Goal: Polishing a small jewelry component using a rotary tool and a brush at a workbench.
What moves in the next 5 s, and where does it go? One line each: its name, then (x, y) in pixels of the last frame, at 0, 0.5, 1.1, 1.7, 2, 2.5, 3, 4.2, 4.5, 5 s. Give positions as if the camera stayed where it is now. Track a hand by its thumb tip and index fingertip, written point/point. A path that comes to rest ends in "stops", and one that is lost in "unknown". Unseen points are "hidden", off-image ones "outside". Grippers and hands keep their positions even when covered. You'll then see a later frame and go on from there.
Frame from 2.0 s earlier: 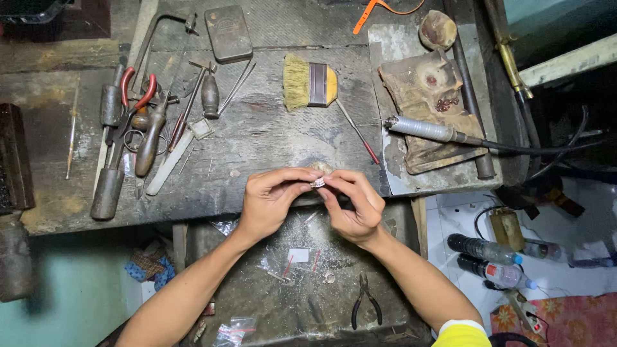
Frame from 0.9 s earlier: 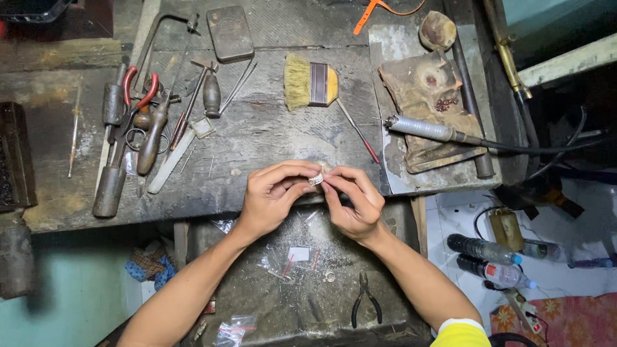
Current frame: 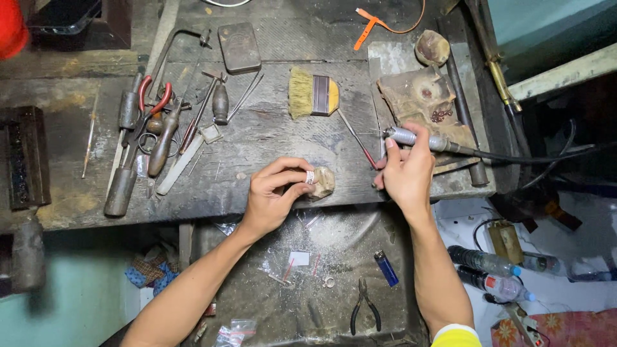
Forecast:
small silver ring: (309, 177) (315, 175) (321, 169) stops
silver rotary tool handpiece: (420, 140) (420, 163) (411, 160) (418, 155) (419, 155) (406, 161) (385, 168) (379, 172) stops
left hand: (313, 183)/(313, 182) (319, 183)/(316, 177) (320, 171)/(327, 164) stops
right hand: (392, 142)/(405, 128) (410, 154)/(422, 153) (386, 157)/(419, 170) (391, 155)/(426, 166) (389, 155)/(428, 166) (381, 158)/(414, 147) (365, 167)/(394, 159) (356, 168)/(388, 167) (360, 168)/(390, 164) (361, 164)/(388, 160)

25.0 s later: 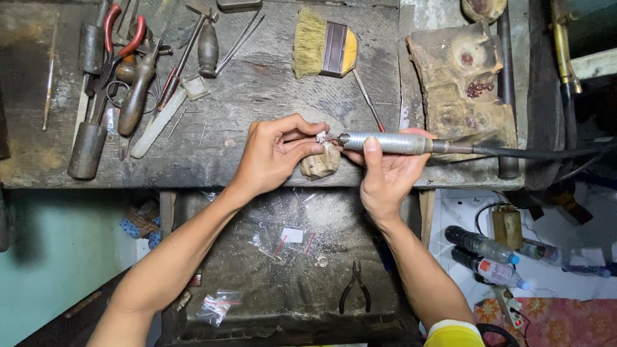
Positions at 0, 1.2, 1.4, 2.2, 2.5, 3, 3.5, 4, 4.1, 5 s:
silver rotary tool handpiece: (387, 143) (388, 145) (389, 146) (389, 154) (388, 154) (388, 157) (387, 155) (387, 148) stops
right hand: (370, 138)/(405, 131) (375, 137)/(408, 133) (375, 137)/(409, 133) (375, 148)/(410, 147) (372, 149)/(407, 146) (375, 152)/(411, 152) (371, 149)/(410, 148) (373, 142)/(411, 136) (373, 139)/(410, 134) (373, 136)/(409, 128)

